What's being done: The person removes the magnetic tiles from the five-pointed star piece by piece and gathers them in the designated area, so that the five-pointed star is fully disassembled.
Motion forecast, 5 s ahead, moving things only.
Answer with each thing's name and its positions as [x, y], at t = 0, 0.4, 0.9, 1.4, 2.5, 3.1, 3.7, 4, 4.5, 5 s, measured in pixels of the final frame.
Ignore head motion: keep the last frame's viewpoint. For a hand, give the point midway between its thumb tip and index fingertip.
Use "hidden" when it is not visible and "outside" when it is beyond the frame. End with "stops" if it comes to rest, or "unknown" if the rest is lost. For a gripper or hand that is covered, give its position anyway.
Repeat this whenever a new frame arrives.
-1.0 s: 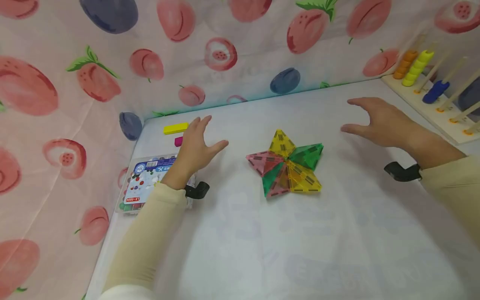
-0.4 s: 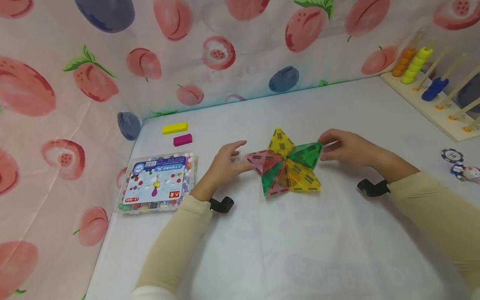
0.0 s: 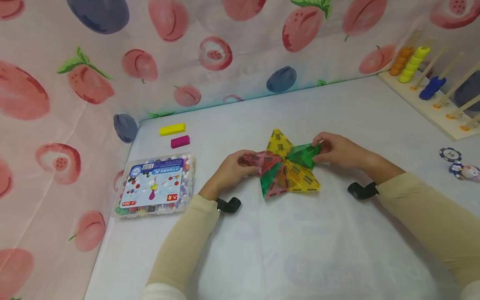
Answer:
dark green triangle tile: [305, 157] [298, 153] [324, 147] [357, 125] hidden [377, 110] stops
dark green triangle tile: [298, 149] [290, 146] [292, 150] [292, 150] [292, 150] [290, 150] [287, 148] [314, 132] [354, 112] [354, 111]
right hand: [313, 153] [305, 150] [329, 136] [358, 116] unknown

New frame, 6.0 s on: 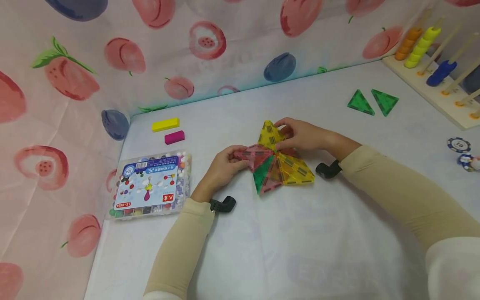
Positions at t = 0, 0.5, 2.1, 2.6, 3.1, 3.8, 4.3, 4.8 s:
yellow triangle tile: [274, 133] [276, 132] [359, 127] [405, 126] hidden hidden [417, 125] [417, 125]
yellow triangle tile: [265, 136] [265, 136] [278, 130] stops
right hand: [275, 136] [277, 133] [362, 120] [410, 121] unknown

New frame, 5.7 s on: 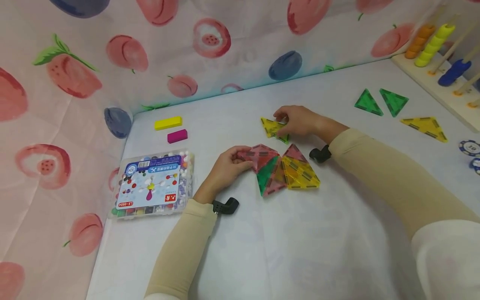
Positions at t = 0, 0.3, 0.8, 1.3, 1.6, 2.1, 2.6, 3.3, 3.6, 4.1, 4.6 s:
yellow triangle tile: [271, 127] [270, 127] [273, 118] [276, 116] [289, 110] [351, 125] [398, 145] [415, 143] [411, 139] [413, 141] [416, 143]
right hand: [276, 125] [271, 127] [272, 120] [274, 113] [286, 109] [345, 124] [388, 145] [410, 141] [409, 137] [372, 139] [307, 162]

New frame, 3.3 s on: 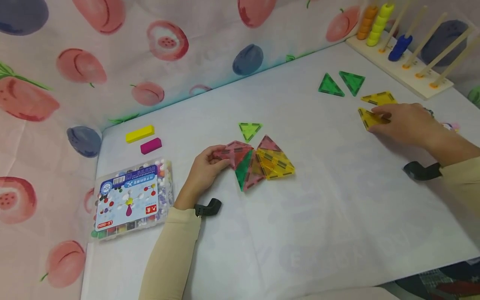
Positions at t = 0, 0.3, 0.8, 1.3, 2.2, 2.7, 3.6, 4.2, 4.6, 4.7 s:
yellow triangle tile: [278, 161] [278, 161] [278, 161] [277, 161] [294, 155] [319, 118] [322, 111] stops
yellow triangle tile: [271, 170] [271, 170] [271, 170] [271, 170] [271, 170] [271, 170] [273, 166] [272, 165] [285, 167] [294, 163]
small pink triangle tile: [267, 143] [267, 143] [267, 143] [267, 143] [267, 143] [267, 143] [267, 143] [266, 144] [272, 145] [280, 140]
small orange triangle tile: hidden hidden hidden hidden hidden [270, 156] [270, 156] [265, 158] [274, 160] [283, 154]
right hand: [368, 118] [367, 115] [333, 121] [277, 152] [290, 151] [321, 117] [285, 165] [274, 168] [287, 167] [294, 164]

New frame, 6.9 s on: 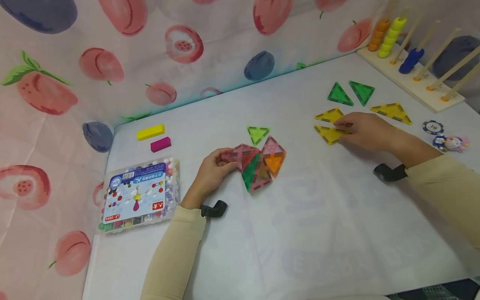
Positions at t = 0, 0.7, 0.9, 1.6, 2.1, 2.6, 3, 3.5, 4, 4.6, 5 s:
pink triangle tile: [261, 175] [261, 175] [261, 175] [264, 180] [267, 180] [272, 179] [281, 175] [299, 122] [291, 104] stops
pink magnetic tile pyramid: [242, 155] [242, 155] [242, 155] [240, 164] stops
left hand: [237, 157] [237, 157] [236, 158] [233, 168] stops
right hand: [335, 133] [312, 137] [292, 152] [260, 171] [259, 167] [265, 170] [272, 168] [292, 116] [291, 100] [286, 114] [272, 182]

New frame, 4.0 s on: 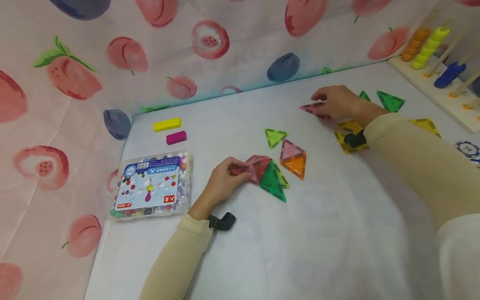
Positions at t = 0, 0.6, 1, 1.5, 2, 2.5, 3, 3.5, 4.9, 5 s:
dark green triangle tile: [271, 182] [271, 182] [271, 182] [272, 182] [298, 168] [313, 137] [308, 131] [305, 124] [311, 125] [311, 125]
right hand: [315, 105] [308, 119] [289, 189] [276, 186] [298, 166] [320, 123] [313, 129] [308, 124] [272, 174] [272, 174]

